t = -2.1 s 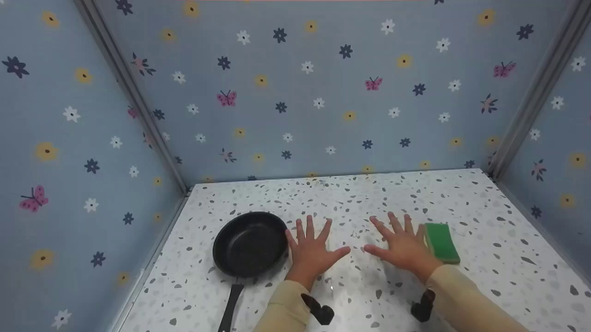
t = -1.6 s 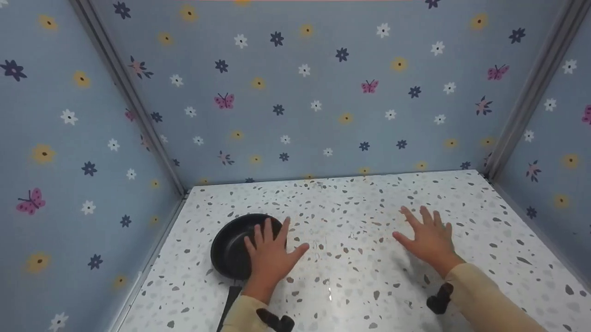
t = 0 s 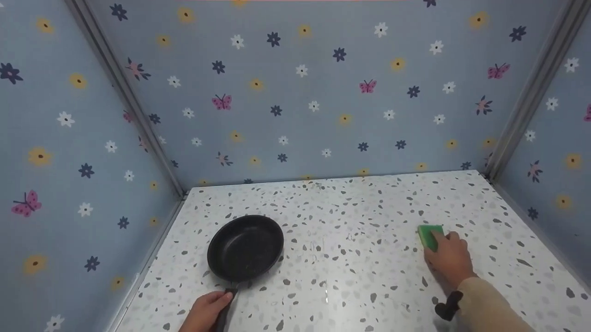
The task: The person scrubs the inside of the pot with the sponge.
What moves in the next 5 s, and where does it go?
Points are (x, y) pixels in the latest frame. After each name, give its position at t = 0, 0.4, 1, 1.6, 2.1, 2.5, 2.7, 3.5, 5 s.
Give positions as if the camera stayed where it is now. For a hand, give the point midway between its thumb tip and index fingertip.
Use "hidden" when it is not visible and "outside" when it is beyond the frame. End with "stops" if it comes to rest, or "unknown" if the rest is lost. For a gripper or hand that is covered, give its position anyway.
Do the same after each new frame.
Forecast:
black frying pan: (245, 249) (246, 249) (246, 248) (247, 248) (253, 241) (273, 235) (284, 233) (316, 235) (341, 243)
green and yellow sponge: (434, 242) (433, 241) (433, 241) (434, 240) (421, 234) (415, 232) (413, 231) (402, 226) (381, 227)
left hand: (228, 291) (229, 293) (227, 297) (232, 296) (241, 287) (258, 281) (270, 279) (300, 279) (309, 283)
right hand: (424, 237) (424, 236) (424, 236) (423, 234) (410, 226) (406, 224) (403, 224) (392, 219) (373, 221)

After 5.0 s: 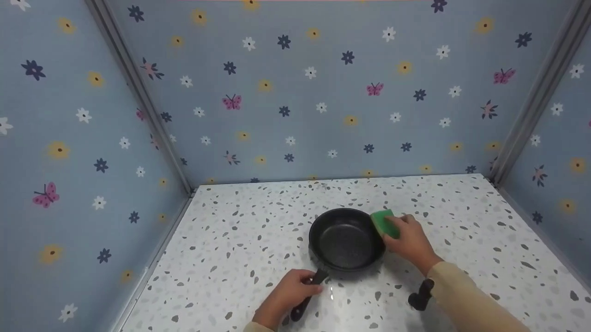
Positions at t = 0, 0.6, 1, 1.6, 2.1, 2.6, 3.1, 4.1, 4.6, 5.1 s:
green and yellow sponge: (387, 226) (353, 232) (336, 240) (327, 249) (325, 247) (323, 240) (323, 234) (329, 227) (334, 224) (340, 223)
left hand: (314, 280) (311, 276) (309, 275) stops
right hand: (378, 221) (346, 230) (327, 238) (318, 248) (316, 247) (313, 239) (313, 234) (320, 227) (325, 223) (331, 221)

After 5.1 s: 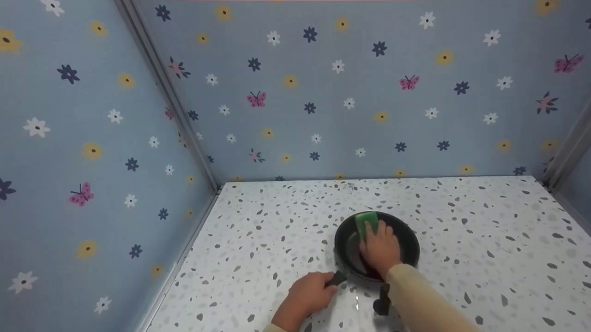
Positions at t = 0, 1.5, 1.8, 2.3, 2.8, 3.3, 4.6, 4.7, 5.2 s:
green and yellow sponge: (368, 227) (366, 227) (361, 227) (350, 238) (348, 249) (351, 256) (372, 269) (376, 269) (392, 263)
right hand: (358, 225) (357, 226) (351, 227) (341, 238) (342, 251) (347, 258) (376, 270) (381, 270) (396, 264)

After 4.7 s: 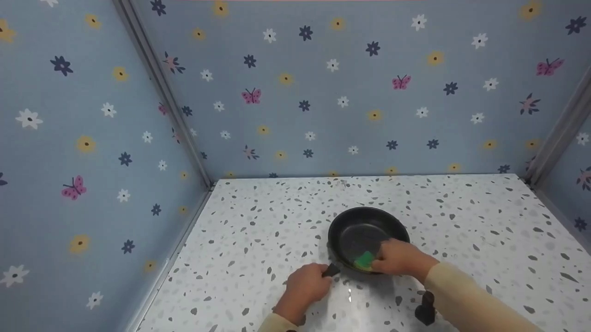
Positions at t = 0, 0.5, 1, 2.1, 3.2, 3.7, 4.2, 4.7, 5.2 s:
green and yellow sponge: (368, 262) (384, 257) (392, 245) (382, 222) (368, 225) (350, 235) (349, 252) (346, 246) (349, 233)
right hand: (373, 263) (387, 258) (393, 245) (383, 222) (358, 228) (339, 238) (343, 254) (340, 247) (341, 232)

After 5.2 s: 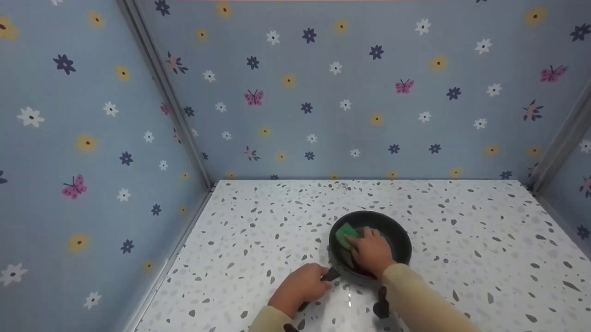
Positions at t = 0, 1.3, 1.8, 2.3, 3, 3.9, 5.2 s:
green and yellow sponge: (349, 237) (384, 237) (386, 240) (373, 238) (351, 243) (351, 255) (373, 262)
right hand: (342, 236) (377, 242) (377, 248) (365, 238) (342, 249) (347, 263) (376, 265)

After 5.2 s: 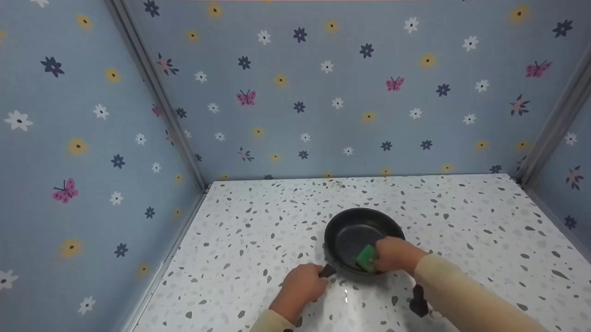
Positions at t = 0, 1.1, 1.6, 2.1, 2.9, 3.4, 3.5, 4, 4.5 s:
green and yellow sponge: (368, 258) (382, 239) (379, 235) (373, 234) (346, 242) (364, 244) (366, 242) (371, 227) (387, 212)
right hand: (371, 261) (380, 239) (376, 236) (364, 240) (341, 249) (358, 245) (361, 243) (370, 229) (385, 216)

